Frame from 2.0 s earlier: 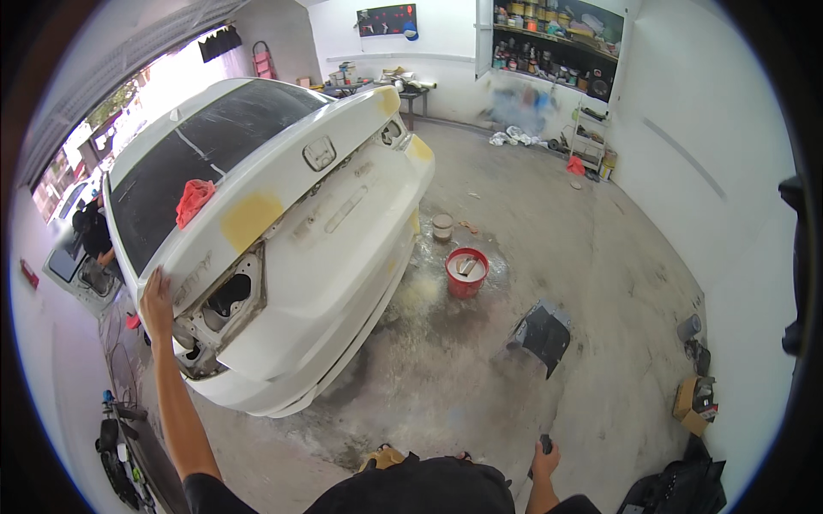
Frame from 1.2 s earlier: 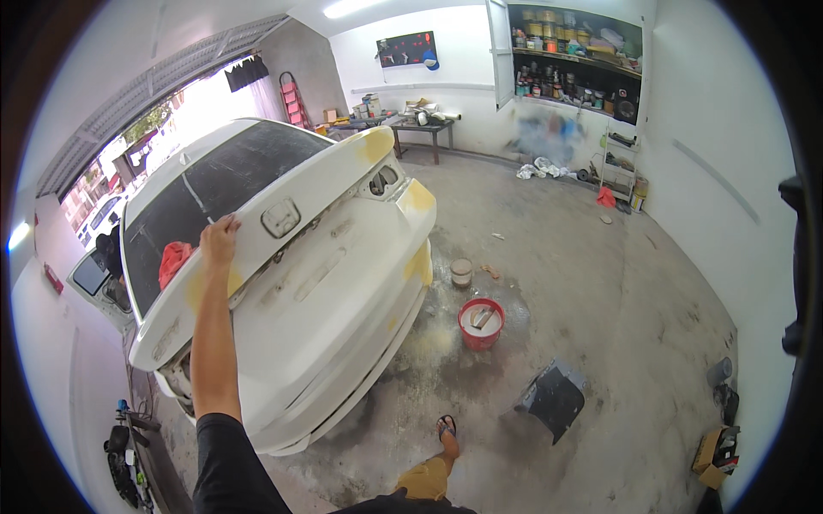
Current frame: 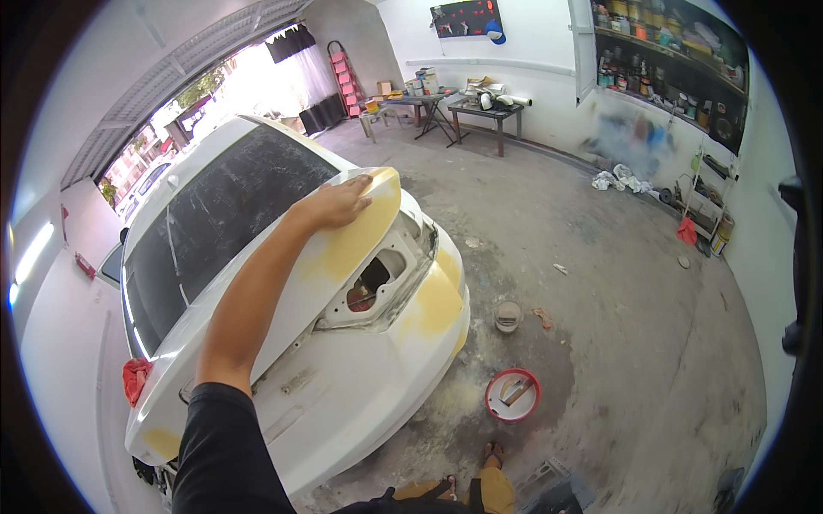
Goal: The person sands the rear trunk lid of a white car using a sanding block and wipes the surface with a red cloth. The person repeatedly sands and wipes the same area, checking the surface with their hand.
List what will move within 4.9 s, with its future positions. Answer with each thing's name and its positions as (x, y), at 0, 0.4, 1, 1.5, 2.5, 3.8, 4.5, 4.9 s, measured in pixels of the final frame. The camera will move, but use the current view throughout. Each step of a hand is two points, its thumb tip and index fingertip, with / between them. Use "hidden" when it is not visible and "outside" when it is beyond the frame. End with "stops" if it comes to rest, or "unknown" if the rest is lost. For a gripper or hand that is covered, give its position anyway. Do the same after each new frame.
black sanding block: hidden (604, 489) (589, 486) (569, 508) (587, 453) (583, 455) (587, 450) (590, 447)
white car trunk lid: (244, 296) (245, 301) (227, 316) (210, 331) (222, 329) (222, 346) (247, 333) (248, 303)
left hand: (366, 199)/(366, 177) (387, 181)/(382, 168) unknown
right hand: (564, 512)/outside (599, 489)/(607, 487) (582, 484)/(596, 486) (562, 503)/(572, 507) (579, 459)/(590, 453) (569, 459)/(586, 451) (568, 490)/(581, 483) (580, 448)/(587, 442)

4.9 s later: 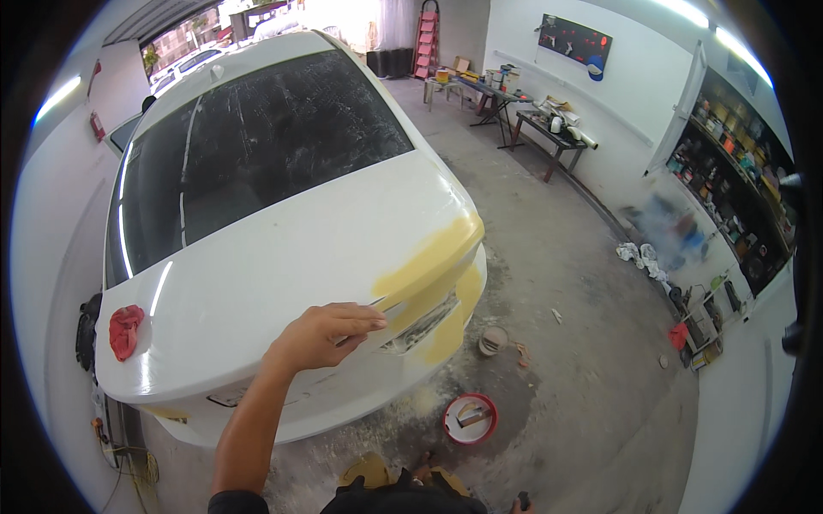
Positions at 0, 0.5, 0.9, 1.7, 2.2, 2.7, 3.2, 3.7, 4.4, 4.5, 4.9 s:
black sanding block: (523, 501) (552, 466) (538, 417) (529, 481) (529, 474) outside (520, 493) (517, 509) hidden hidden hidden
white car trunk lid: (270, 289) (303, 263) (315, 256) (342, 256) (333, 297) (313, 309) (286, 307) (285, 317) (243, 321) (234, 325) (235, 298)
left hand: (366, 348)/(383, 322) (396, 336)/(386, 270) (422, 308)/(418, 269) (422, 316)/(427, 260) (402, 295)/(433, 251) (340, 322)/(373, 270) (427, 269)/(438, 222) (368, 312)/(367, 262) (280, 350)/(246, 321) (204, 370)/(178, 350) (121, 395)/(108, 375)
right hand: (516, 499)/(523, 495) (543, 465)/(550, 463) (530, 417)/(543, 413) (523, 476)/(533, 478) (523, 472)/(536, 471) outside (517, 491)/(523, 491) (513, 505)/(519, 506) (534, 474)/(531, 473) (532, 467)/(527, 469) (515, 458)/(516, 460)

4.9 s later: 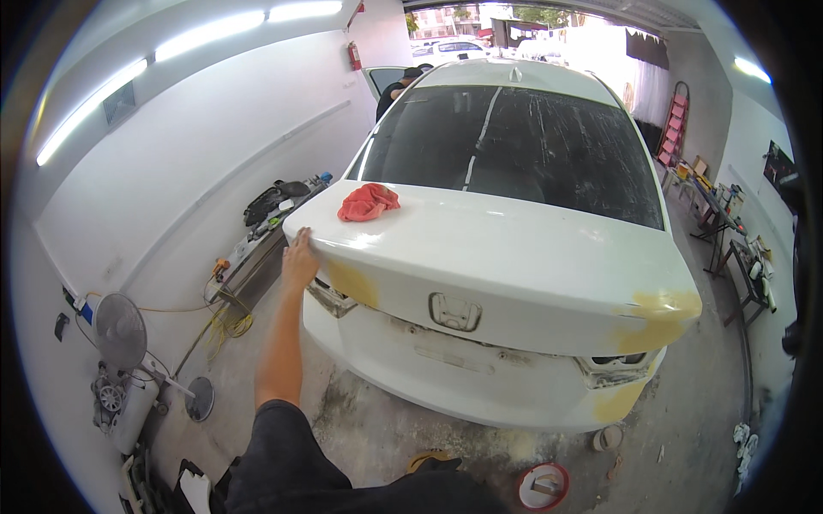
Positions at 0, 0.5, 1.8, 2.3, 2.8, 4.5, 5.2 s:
black sanding block: hidden hidden (573, 512) outside outside (617, 410) (636, 353)
white car trunk lid: (482, 254) (485, 266) (543, 261) (516, 250) (505, 275) (501, 277) (538, 290)
left hand: (309, 251)/(307, 228) (294, 244)/(298, 229) (599, 325)/(620, 303) (568, 325)/(584, 291) (672, 334)/(682, 300) (553, 368)/(578, 328) (546, 369)/(568, 343)
right hand: outside outside (567, 509)/(581, 507) outside outside (620, 393)/(635, 402) (626, 350)/(643, 357)

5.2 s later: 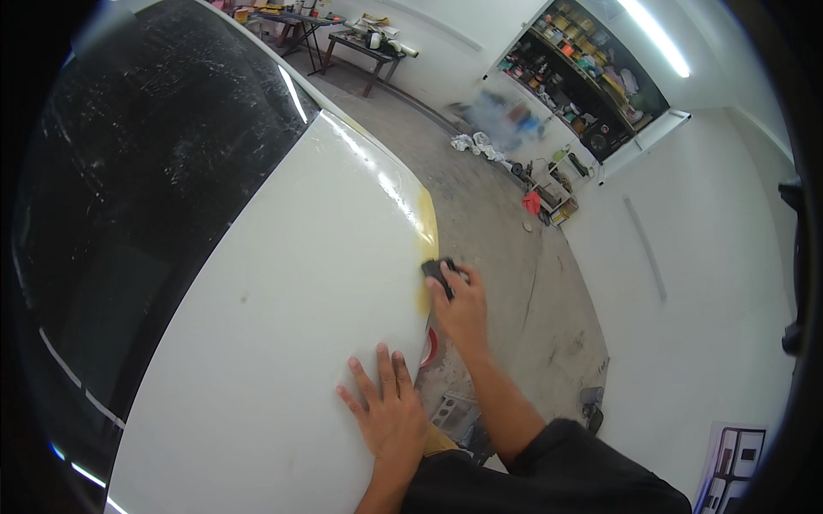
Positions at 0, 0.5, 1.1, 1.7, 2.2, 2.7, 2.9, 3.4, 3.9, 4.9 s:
black sanding block: (440, 276) (440, 230) (442, 293) (437, 216) (434, 206) (436, 220) (441, 317) (436, 324) (435, 317) (434, 235)
white car trunk lid: (283, 353) (301, 322) (298, 337) (293, 342) (294, 337) (295, 331) (296, 333) (295, 327) (304, 324) (305, 326)
right hand: (431, 286)/(446, 269) (433, 254)/(445, 241) (434, 265)/(445, 256) (432, 218)/(441, 211) (430, 218)/(437, 209) (433, 233)/(440, 223) (432, 293)/(440, 278) (429, 295)/(439, 277) (423, 297)/(435, 278) (428, 248)/(439, 234)

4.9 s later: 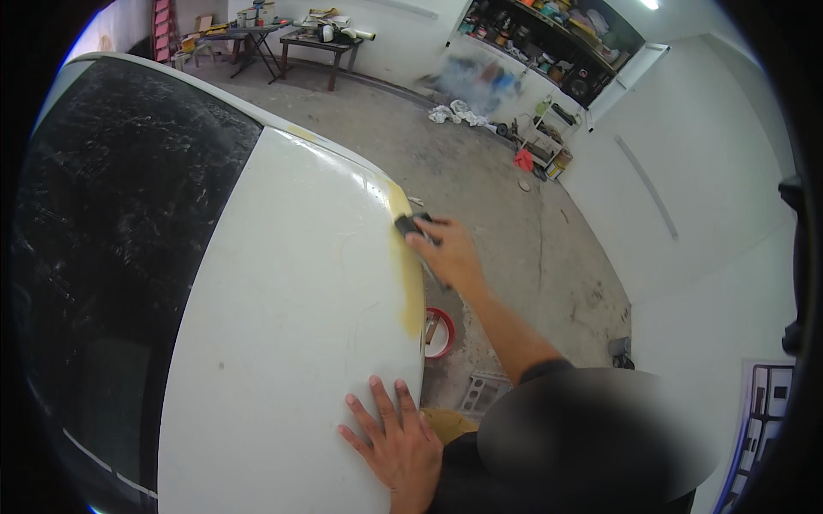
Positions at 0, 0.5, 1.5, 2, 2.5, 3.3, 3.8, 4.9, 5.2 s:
black sanding block: (415, 235) (423, 257) (422, 243) (414, 223) (410, 223) (432, 310) (400, 187) (387, 189) (398, 313)
left hand: (418, 419)/(396, 388) (421, 421)/(397, 389) (425, 420)/(403, 388) (425, 417)/(405, 387) (427, 418)/(408, 384) (429, 419)/(406, 384) (421, 418)/(401, 388) (414, 422)/(379, 383) (415, 418)/(378, 381)
right hand: (410, 252)/(421, 232) (415, 273)/(425, 251) (418, 259)/(425, 238) (410, 234)/(417, 215) (405, 240)/(413, 220) (415, 297)/(422, 267) (400, 201)/(406, 185) (385, 215)/(392, 195) (387, 315)/(395, 281)

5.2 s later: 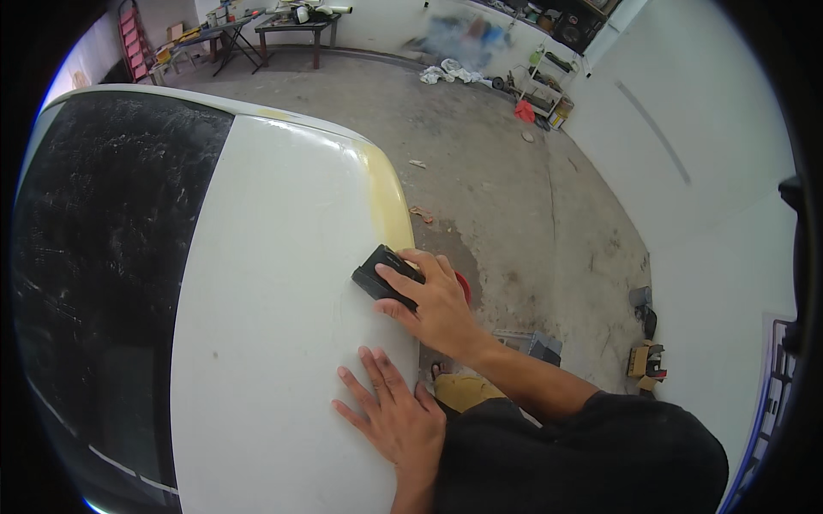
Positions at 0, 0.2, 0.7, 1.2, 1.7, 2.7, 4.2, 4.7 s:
black sanding block: (388, 279) (384, 193) (403, 195) (441, 305) (438, 310) (428, 249) (407, 236) (392, 167)
white car trunk lid: (289, 347) (290, 349) (284, 356) (280, 376) (281, 364) hidden (289, 344) (293, 332)
right hand: (377, 282)/(383, 246) (381, 237)/(386, 206) (396, 219)/(409, 199) (420, 282)/(433, 262) (421, 297)/(433, 280) (432, 266)/(406, 240) (424, 268)/(399, 261) (404, 196)/(381, 178)

